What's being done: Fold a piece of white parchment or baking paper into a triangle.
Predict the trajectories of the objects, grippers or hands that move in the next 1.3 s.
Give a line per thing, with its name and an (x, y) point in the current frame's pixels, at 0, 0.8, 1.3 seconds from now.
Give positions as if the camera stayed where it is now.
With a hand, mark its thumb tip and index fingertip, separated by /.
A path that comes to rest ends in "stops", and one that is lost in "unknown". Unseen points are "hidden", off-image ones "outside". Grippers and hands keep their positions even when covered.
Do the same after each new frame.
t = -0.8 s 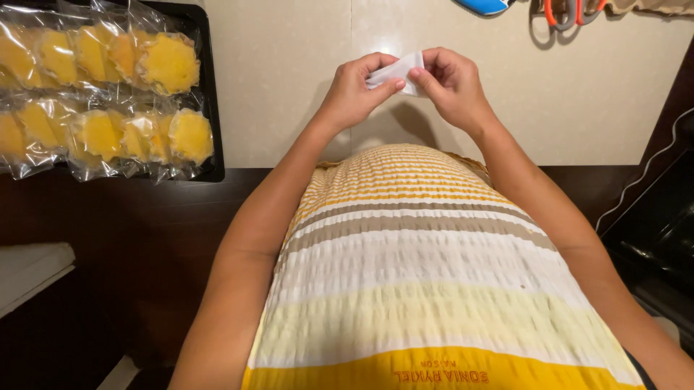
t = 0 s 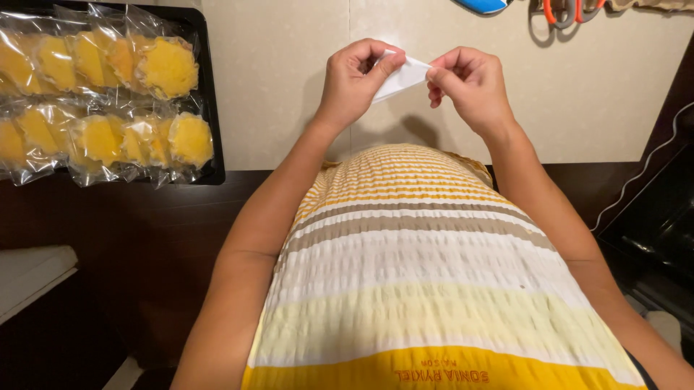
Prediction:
white folded parchment paper: (401, 76) (398, 63) (414, 55)
left hand: (398, 57)/(398, 55) (410, 83)/(418, 32) (394, 39)/(421, 36)
right hand: (431, 68)/(432, 71) (422, 80)/(408, 95) (414, 82)/(401, 87)

